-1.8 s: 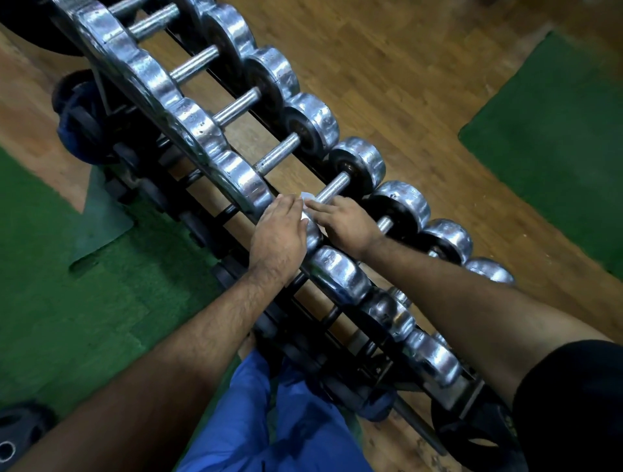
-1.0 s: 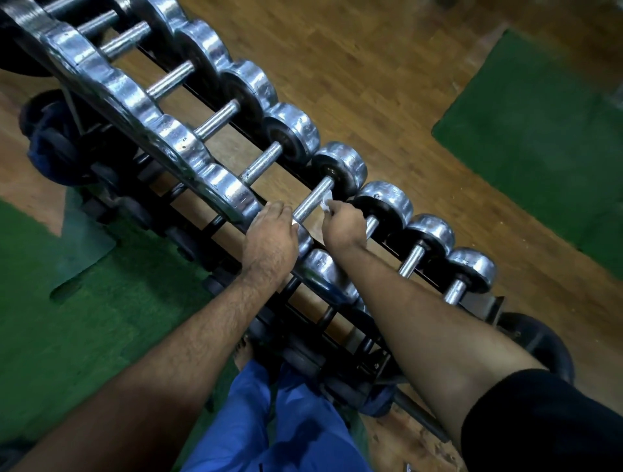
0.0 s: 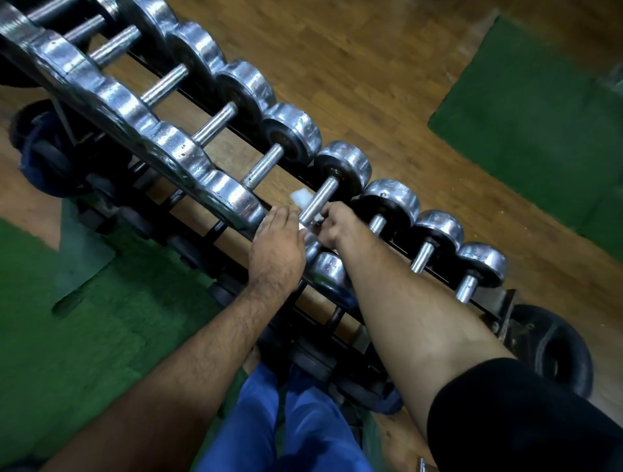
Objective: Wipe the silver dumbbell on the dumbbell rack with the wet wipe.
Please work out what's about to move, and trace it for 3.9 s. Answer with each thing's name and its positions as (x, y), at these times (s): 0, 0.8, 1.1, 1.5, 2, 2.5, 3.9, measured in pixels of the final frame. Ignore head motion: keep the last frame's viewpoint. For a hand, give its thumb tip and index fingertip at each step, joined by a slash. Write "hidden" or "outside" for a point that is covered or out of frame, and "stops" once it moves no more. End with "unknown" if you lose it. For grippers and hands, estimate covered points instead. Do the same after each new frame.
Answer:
white wet wipe: (303, 199) (313, 216) (308, 196) (313, 195) (313, 187) (331, 217) (356, 237)
left hand: (301, 231)/(291, 210) (302, 230)/(292, 211) (300, 231)/(291, 211) (302, 231)/(292, 210) (305, 230)/(295, 206) (309, 240)/(305, 219) (357, 265)/(346, 270)
right hand: (320, 217)/(310, 211) (314, 219)/(308, 218) (313, 210)/(306, 205) (327, 194)/(311, 188) (335, 198)/(319, 196) (360, 226)/(339, 217) (376, 252)/(360, 243)

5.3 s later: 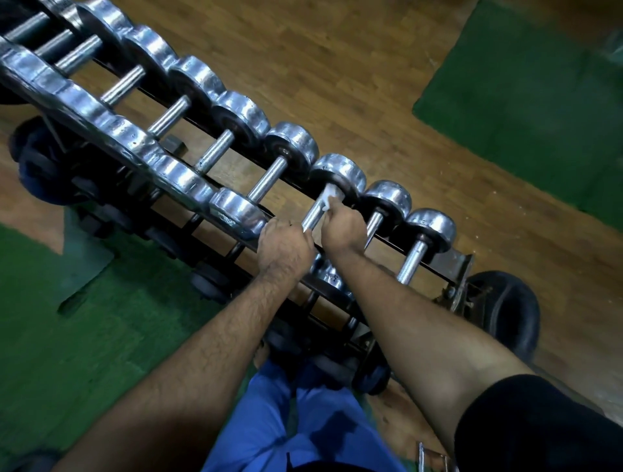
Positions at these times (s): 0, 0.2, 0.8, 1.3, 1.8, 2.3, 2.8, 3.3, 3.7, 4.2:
white wet wipe: (329, 198) (330, 197) (314, 199) (312, 234) (319, 227) (322, 215) (296, 211) (299, 223) (297, 225) (348, 234)
left hand: (309, 230)/(293, 239) (308, 230)/(295, 240) (308, 230)/(294, 242) (302, 244)/(276, 219) (303, 243)/(277, 218) (303, 243)/(278, 214) (307, 244)/(281, 216) (307, 242)/(281, 214) (309, 244)/(283, 215) (342, 263)/(330, 252)
right hand: (335, 214)/(329, 206) (329, 203)/(319, 204) (327, 205)/(316, 202) (320, 230)/(306, 229) (324, 218)/(317, 215) (325, 207)/(323, 215) (303, 219)/(302, 212) (309, 217)/(305, 216) (305, 229)/(299, 226) (362, 238)/(352, 232)

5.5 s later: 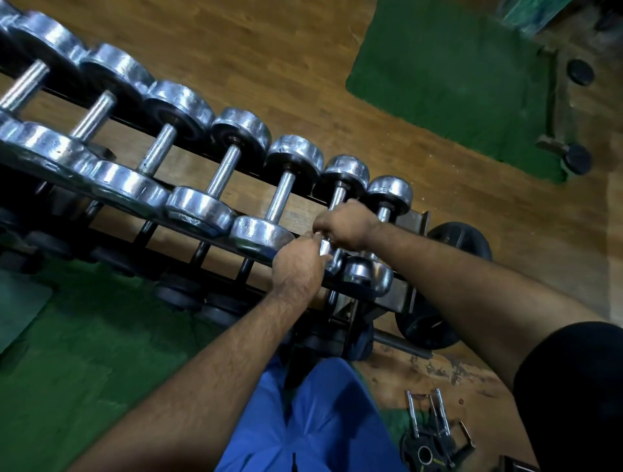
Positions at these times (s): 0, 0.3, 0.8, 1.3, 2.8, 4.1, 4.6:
white wet wipe: hidden hidden (326, 196) (328, 190) (329, 207) (344, 207) (340, 223)
left hand: (331, 251)/(318, 237) (331, 251)/(317, 239) (329, 253)/(314, 246) (329, 252)/(315, 244) (334, 251)/(323, 240) (333, 250)/(321, 236) (317, 251)/(311, 246)
right hand: (325, 231)/(318, 230) (326, 226)/(315, 225) (338, 209)/(323, 202) (341, 202)/(328, 194) (346, 194)/(333, 200) (337, 181)/(330, 193) (314, 218)/(311, 239)

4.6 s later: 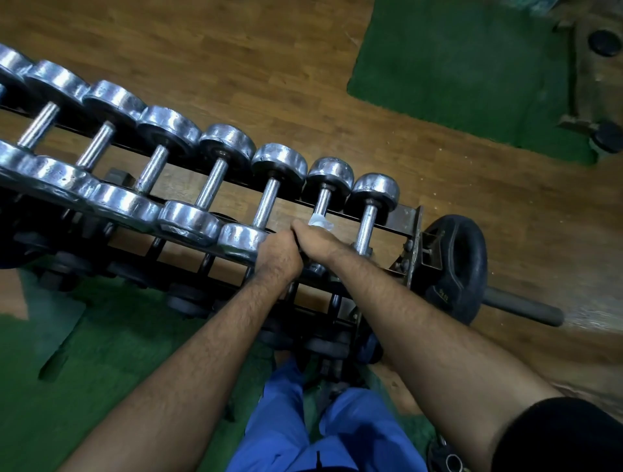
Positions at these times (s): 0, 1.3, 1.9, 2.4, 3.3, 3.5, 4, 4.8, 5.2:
white wet wipe: (319, 223) (356, 225) (352, 246) (362, 231) (353, 240) (359, 226) (354, 240) (368, 232) (371, 237)
left hand: (298, 252)/(294, 247) (378, 260)/(358, 256) (382, 265)/(345, 250) (387, 275)/(344, 255) (387, 274)/(346, 254) (388, 275)/(347, 252) (389, 274)/(349, 255) (392, 268)/(366, 253) (399, 271)/(371, 254)
right hand: (290, 220)/(295, 241) (378, 240)/(357, 229) (379, 254)/(360, 242) (384, 252)/(366, 234) (374, 257)/(355, 245) (380, 238)/(361, 228) (377, 249)/(358, 239) (376, 230)/(363, 224) (379, 235)/(369, 231)

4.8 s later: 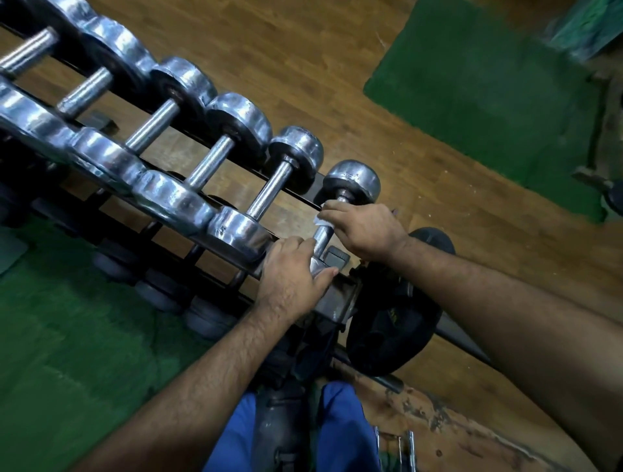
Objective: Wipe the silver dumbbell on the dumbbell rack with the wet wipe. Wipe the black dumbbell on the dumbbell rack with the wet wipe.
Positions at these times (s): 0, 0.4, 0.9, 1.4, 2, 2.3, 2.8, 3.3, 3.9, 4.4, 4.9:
white wet wipe: (321, 221) (323, 228) (308, 227) (307, 230) (333, 208) (338, 214) (322, 208) (312, 234) (306, 243) (331, 258) (278, 327)
left hand: (335, 268)/(312, 245) (343, 274)/(317, 247) (326, 267)/(305, 241) (324, 261)/(300, 240) (317, 257)/(288, 240) (316, 253)/(289, 228) (317, 253)/(288, 226) (316, 254)/(289, 227) (304, 271)/(276, 242) (299, 275)/(275, 246) (258, 324)/(260, 316)
right hand: (330, 221)/(319, 211) (331, 226)/(323, 221) (321, 237)/(302, 219) (322, 239)/(305, 220) (332, 226)/(334, 205) (350, 212)/(335, 217) (333, 196)/(322, 212) (313, 217)/(305, 238) (302, 239)/(303, 248) (329, 262)/(324, 266) (280, 328)/(274, 326)

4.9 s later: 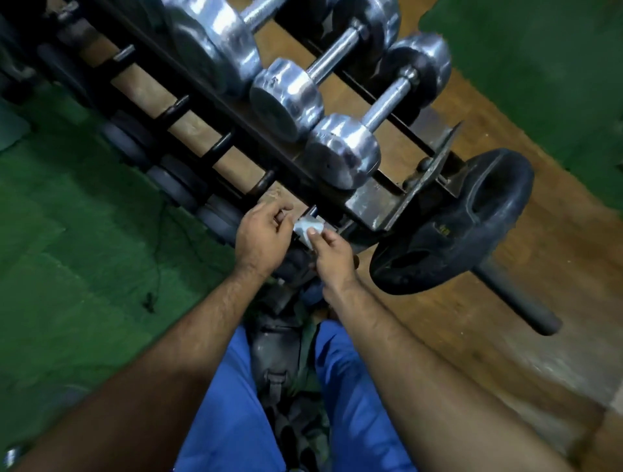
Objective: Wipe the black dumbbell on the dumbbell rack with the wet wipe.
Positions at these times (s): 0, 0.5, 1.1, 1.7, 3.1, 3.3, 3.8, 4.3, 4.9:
white wet wipe: (308, 229) (307, 219) (309, 208) (298, 215) (296, 221) (291, 228) (300, 216) (317, 222) (310, 213)
left hand: (290, 215)/(291, 210) (293, 251)/(267, 232) (292, 250)/(270, 228) stops
right hand: (310, 230)/(304, 228) (315, 227)/(312, 221) (318, 221)/(313, 211) (318, 223)/(306, 218) (300, 236)/(290, 224) (301, 235)/(289, 226) (306, 230)/(298, 216) (311, 226)/(309, 227) (316, 216)/(310, 219)

